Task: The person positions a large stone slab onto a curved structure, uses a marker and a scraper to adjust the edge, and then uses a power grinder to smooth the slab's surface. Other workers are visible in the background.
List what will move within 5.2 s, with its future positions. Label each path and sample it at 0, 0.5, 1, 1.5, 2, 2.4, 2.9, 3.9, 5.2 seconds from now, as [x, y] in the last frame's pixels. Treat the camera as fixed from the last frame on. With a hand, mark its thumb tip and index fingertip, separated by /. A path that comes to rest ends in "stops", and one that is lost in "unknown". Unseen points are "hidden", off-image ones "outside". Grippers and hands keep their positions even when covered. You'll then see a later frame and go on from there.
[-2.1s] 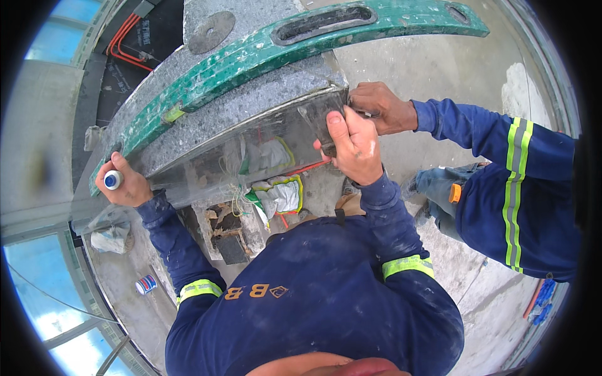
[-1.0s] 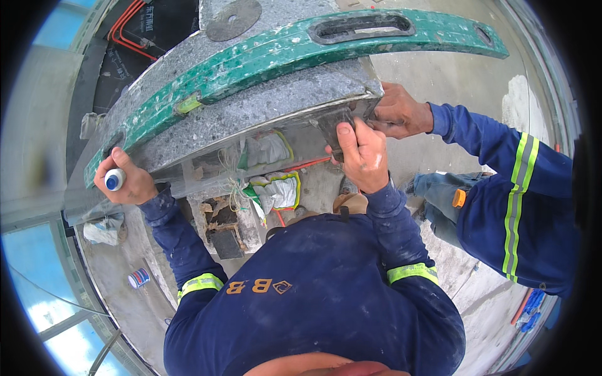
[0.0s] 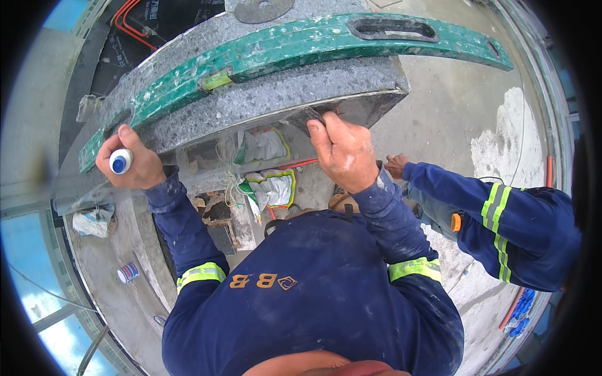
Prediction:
white marker with blue cap: [121, 161] [121, 164] [122, 164] [113, 212] [117, 257] [112, 249] [113, 256] [113, 233] [107, 157]
metal scraper with dark handle: [314, 124] [357, 126] [381, 115] [302, 118] [245, 126] [179, 145] [186, 143] [223, 132] [215, 147]
left hand: [122, 126]/[117, 136] [123, 128]/[116, 141] [124, 128]/[117, 140] [108, 180]/[104, 187] [111, 240]/[112, 244] [106, 232]/[106, 236] [106, 238]/[105, 240] [108, 212]/[105, 215] [103, 141]/[97, 153]
right hand: [323, 125]/[337, 137] [351, 123]/[360, 135] [374, 113]/[387, 124] [297, 124]/[313, 129] [247, 131]/[261, 136] [186, 146]/[201, 148] [190, 147]/[204, 148] [223, 136]/[241, 139] [236, 164]/[205, 141]

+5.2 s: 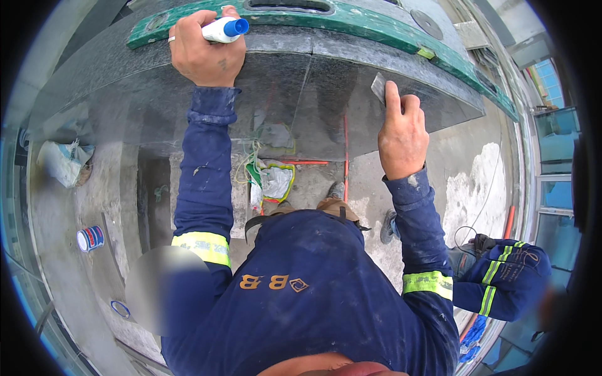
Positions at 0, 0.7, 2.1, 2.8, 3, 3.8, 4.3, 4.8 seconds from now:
white marker with blue cap: [220, 30] [218, 31] [212, 36] [208, 38] [210, 35] [215, 42] [201, 43] [197, 45]
metal scraper with dark handle: [382, 91] [348, 86] [381, 94] [401, 104] [387, 106] [430, 114] [452, 139] [452, 135]
left hand: [235, 10]/[212, 16] [233, 10]/[213, 18] [229, 13]/[208, 19] [225, 14]/[204, 22] [227, 13]/[207, 21] [229, 15]/[209, 23] [217, 18]/[201, 26] [214, 17]/[196, 27]
right hand: [387, 114]/[383, 81] [355, 101]/[343, 67] [382, 109]/[380, 78] [402, 122]/[401, 96] [390, 121]/[389, 91] [434, 130]/[434, 113] [464, 124]/[463, 118] [461, 116]/[462, 117]

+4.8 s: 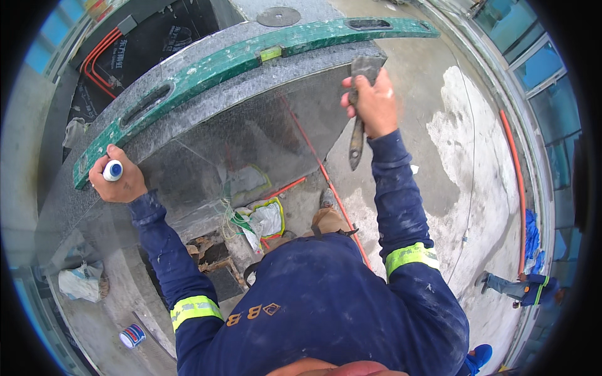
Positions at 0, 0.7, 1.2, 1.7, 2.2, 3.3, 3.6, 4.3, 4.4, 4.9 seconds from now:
white marker with blue cap: [113, 171] [112, 172] [113, 175] [109, 181] [77, 220] [76, 219] [77, 218] [82, 216] stops
metal scraper with dark handle: [360, 102] [325, 95] [342, 87] [423, 72] [418, 137] [404, 63] [411, 51] [401, 58] [409, 48] [394, 54]
left hand: [111, 145]/[105, 158] [111, 147]/[105, 159] [111, 148]/[106, 160] [107, 153]/[103, 164] [77, 189]/[80, 197] [72, 190]/[76, 198] [73, 189]/[77, 197] [78, 182]/[81, 192] stops
right hand: [357, 77]/[360, 77] [323, 101]/[307, 84] [347, 94]/[329, 76] [421, 71]/[410, 56] [416, 141]/[418, 141] [411, 70]/[409, 61] [418, 57]/[416, 49] [406, 64]/[411, 58] [410, 57]/[416, 51] [402, 59]/[405, 53]

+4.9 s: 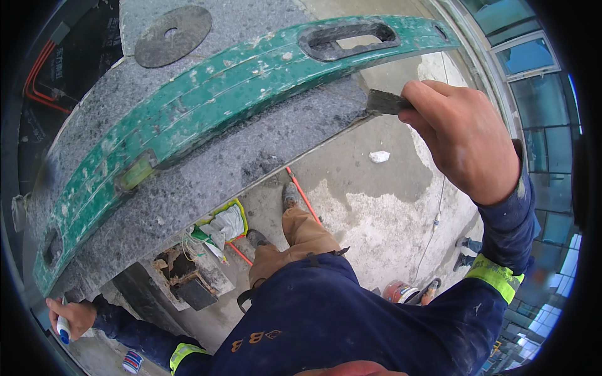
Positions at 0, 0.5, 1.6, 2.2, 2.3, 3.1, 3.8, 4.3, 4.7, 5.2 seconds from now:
white marker with blue cap: [63, 324] [64, 323] [70, 316] [70, 318] [70, 317] [69, 315] [69, 311] stops
metal scraper with dark handle: [399, 104] [444, 98] [430, 118] [456, 135] [453, 135] [437, 93] [417, 109] [423, 118] [419, 121] [453, 123]
left hand: [45, 297]/[52, 302] [47, 296]/[52, 301] [51, 290]/[56, 298] [51, 292]/[57, 299] [51, 292]/[57, 298] [51, 288]/[55, 296] [49, 286]/[55, 293] stops
right hand: [410, 115]/[420, 108] [432, 108]/[432, 111] [423, 133]/[420, 117] [455, 142]/[453, 121] [446, 140]/[444, 124] [426, 93]/[434, 89] [410, 99]/[396, 58] [424, 123]/[429, 89] [406, 130]/[398, 120] [415, 120]/[401, 107]

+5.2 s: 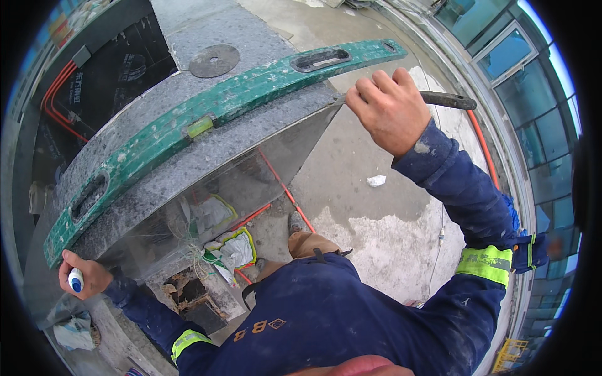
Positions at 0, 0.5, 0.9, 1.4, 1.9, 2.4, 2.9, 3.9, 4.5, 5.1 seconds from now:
metal scraper with dark handle: [395, 97] [358, 88] [358, 92] [367, 91] [364, 90] [364, 103] [344, 156] [325, 159] [394, 82] [388, 65]
right hand: [370, 102]/[358, 95] [360, 87]/[352, 73] [359, 94]/[352, 81] [370, 91]/[359, 73] [360, 88]/[355, 74] [370, 111]/[369, 102] [348, 135]/[342, 133] [324, 143]/[320, 149] [363, 100]/[356, 97] [360, 93]/[352, 90]

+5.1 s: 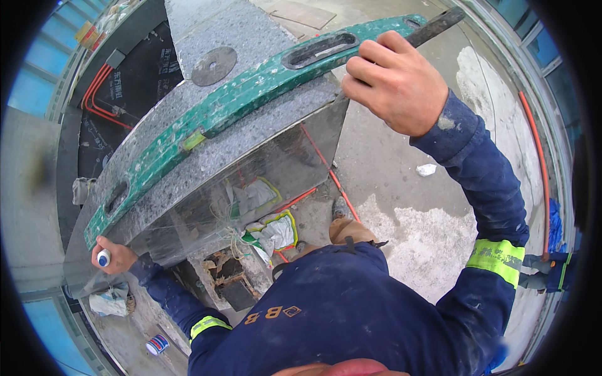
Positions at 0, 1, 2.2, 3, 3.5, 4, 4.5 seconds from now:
white marker with blue cap: [103, 258] [105, 258] [332, 195] [345, 172] [339, 193] [326, 185] [325, 186]
metal scraper with dark handle: [400, 47] [391, 87] [370, 220] [389, 189] [386, 208] [431, 50] [369, 56]
left hand: [96, 236]/[100, 244] [97, 236]/[100, 245] [342, 181]/[342, 166] [359, 175]/[366, 159] [350, 189]/[353, 178] [334, 189]/[342, 175] [334, 190]/[340, 178]
right hand: [369, 85]/[356, 82] [366, 89]/[361, 82] [373, 201]/[361, 200] [409, 179]/[381, 166] [372, 204]/[375, 189] [401, 67]/[412, 56] [347, 76]/[359, 67]

